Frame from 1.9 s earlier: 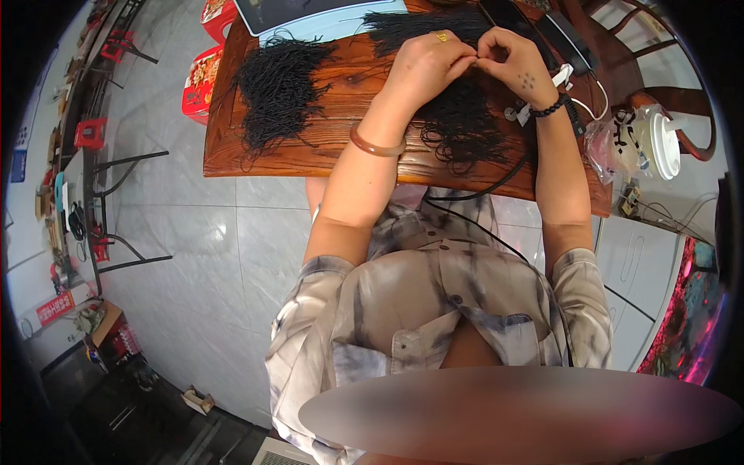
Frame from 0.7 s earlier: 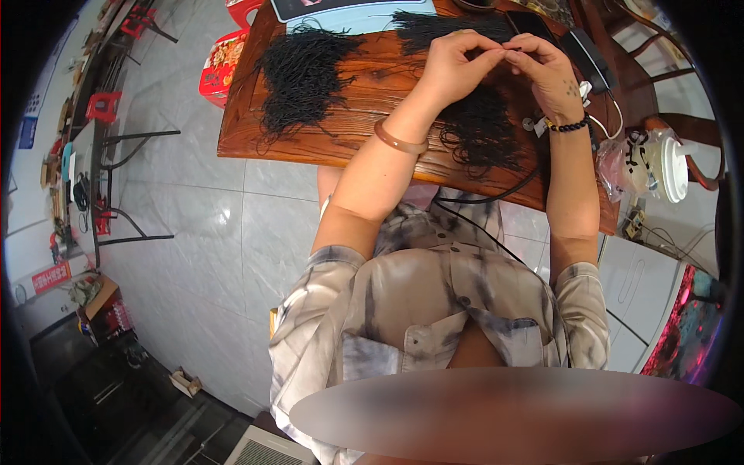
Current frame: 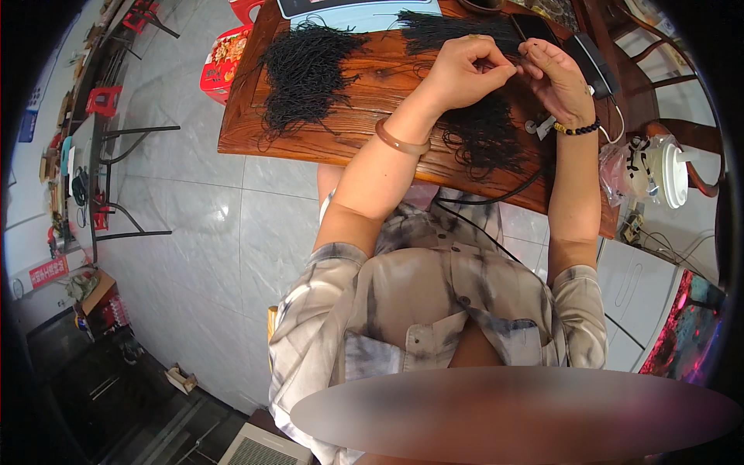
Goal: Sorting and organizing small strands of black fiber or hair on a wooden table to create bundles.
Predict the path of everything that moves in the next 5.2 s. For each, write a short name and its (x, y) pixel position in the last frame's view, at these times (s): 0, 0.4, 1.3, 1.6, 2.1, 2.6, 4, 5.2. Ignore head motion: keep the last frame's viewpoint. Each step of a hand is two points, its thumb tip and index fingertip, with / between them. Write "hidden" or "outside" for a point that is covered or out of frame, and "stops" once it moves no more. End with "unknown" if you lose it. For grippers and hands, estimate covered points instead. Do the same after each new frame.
thin black cord: hidden hidden hidden hidden hidden (496, 64) (510, 56) (507, 52)
left hand: (510, 71)/(501, 70) (517, 70)/(515, 67) (502, 65)/(495, 61) (495, 55)/(491, 53) (495, 71)/(491, 66) (486, 42)/(499, 45) (504, 60)/(502, 43) (502, 56)/(504, 43)
right hand: (535, 48)/(523, 44) (520, 55)/(512, 49) (515, 59)/(517, 55) (538, 46)/(533, 39) (534, 69)/(533, 63) (503, 68)/(504, 62) (518, 58)/(514, 51) (515, 55)/(511, 50)

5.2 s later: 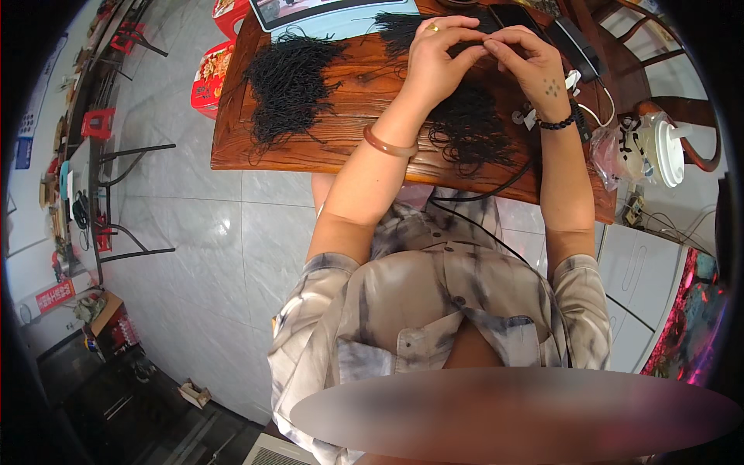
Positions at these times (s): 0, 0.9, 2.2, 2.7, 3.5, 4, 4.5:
thin black cord: (485, 43) (487, 52) (495, 49) (488, 54) (487, 48) (485, 37) (503, 50)
left hand: (480, 48)/(481, 35) (481, 54)/(479, 50) (483, 50)/(480, 44) (475, 58)/(477, 54) (481, 48)/(478, 42) (476, 39)/(477, 38) (491, 55)/(489, 55)
right hand: (493, 45)/(489, 41) (500, 56)/(493, 34) (507, 48)/(499, 52) (493, 55)/(495, 49) (492, 50)/(486, 43) (501, 41)/(487, 27) (519, 43)/(506, 35)

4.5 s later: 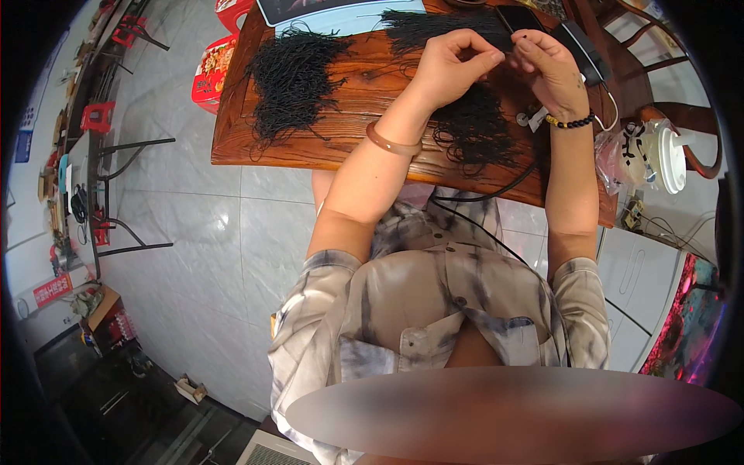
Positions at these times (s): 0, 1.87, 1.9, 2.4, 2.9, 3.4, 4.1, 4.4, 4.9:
thin black cord: (509, 51) (484, 108) (483, 107) hidden hidden hidden hidden hidden hidden
thin black cord: hidden hidden hidden (500, 57) (492, 53) (486, 48) (489, 23) (491, 19) (490, 41)
left hand: (497, 56)/(495, 56) (483, 92)/(480, 87) (486, 92)/(483, 86) (493, 66)/(494, 56) (490, 59)/(492, 47) (483, 39)/(490, 36) (432, 9)/(440, 6) (425, 7)/(431, 3) (480, 42)/(477, 30)
right hand: (525, 45)/(513, 37) (514, 65)/(518, 62) (515, 64)/(519, 62) (514, 60)/(518, 53) (499, 53)/(501, 45) (474, 75)/(470, 32) (543, 38)/(538, 32) (555, 36)/(550, 32) (502, 46)/(497, 38)

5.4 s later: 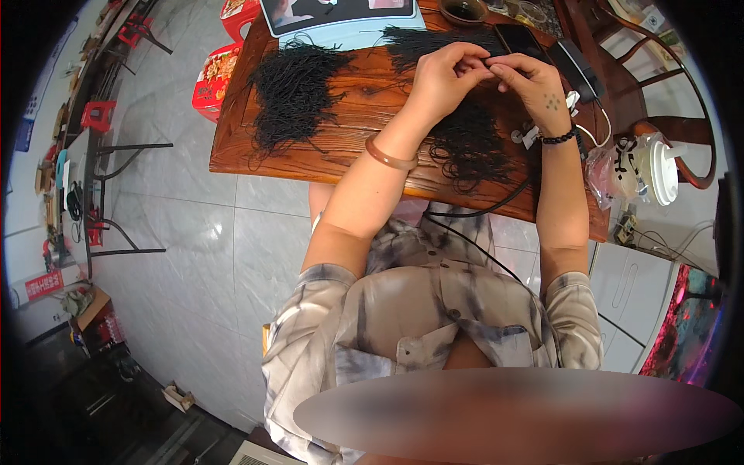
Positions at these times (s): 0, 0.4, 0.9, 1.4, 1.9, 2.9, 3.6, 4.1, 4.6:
left hand: (487, 70)/(482, 52) (484, 64)/(480, 44) (484, 65)/(490, 61) (479, 59)/(483, 61) (484, 68)/(481, 63) (487, 70)/(484, 65) (485, 79)/(484, 72) stops
right hand: (497, 67)/(490, 61) (497, 66)/(490, 62) (497, 61)/(491, 50) (498, 59)/(495, 43) (502, 65)/(497, 58) (500, 68)/(494, 60) (498, 77)/(497, 70) (504, 58)/(492, 55) (495, 81)/(499, 74)

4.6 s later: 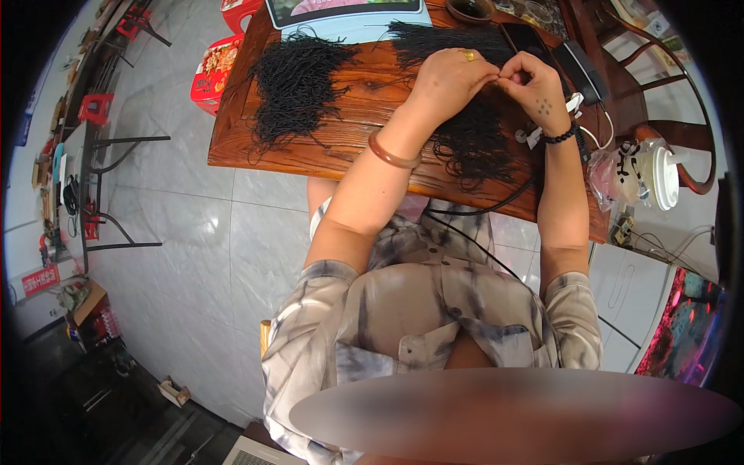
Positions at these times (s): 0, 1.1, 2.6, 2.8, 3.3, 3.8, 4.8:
thin black cord: (499, 77) (496, 57) (496, 64) (497, 66) (495, 69) (484, 127) hidden
left hand: (493, 77)/(494, 71) (488, 59)/(487, 56) (491, 65)/(492, 65) (492, 67)/(491, 67) (492, 74)/(487, 72) (485, 114)/(481, 110) (491, 76)/(498, 62)
right hand: (501, 80)/(505, 72) (512, 56)/(498, 51) (505, 65)/(501, 56) (505, 70)/(502, 59) (500, 65)/(500, 60) (505, 78)/(506, 75) (501, 69)/(505, 64)

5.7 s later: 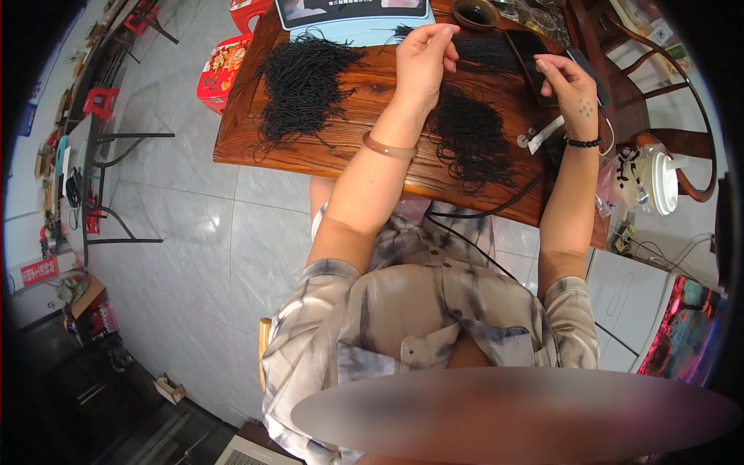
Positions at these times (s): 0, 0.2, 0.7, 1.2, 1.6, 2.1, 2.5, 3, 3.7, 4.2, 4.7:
thin black cord: (495, 45) (505, 44) (505, 64) (504, 66) (500, 64) (497, 65) (497, 72) (499, 76) (497, 74) (503, 85) (500, 67)
left hand: (449, 31)/(457, 30) (454, 32)/(461, 33) (494, 69)/(494, 63) (493, 67)/(493, 55) (494, 69)/(496, 64) (490, 68)/(490, 65) (490, 72)/(488, 67) (492, 76)/(489, 71) (489, 78)/(489, 74) (496, 86)/(496, 80) (493, 69)/(492, 63)
right hand: (539, 63)/(535, 59) (555, 60)/(547, 52) (513, 67)/(507, 58) (512, 68)/(507, 61) (510, 67)/(505, 57) (506, 69)/(502, 62) (508, 74)/(509, 65) (507, 80)/(507, 72) (502, 77)/(501, 71) (505, 84)/(512, 79) (508, 68)/(500, 66)

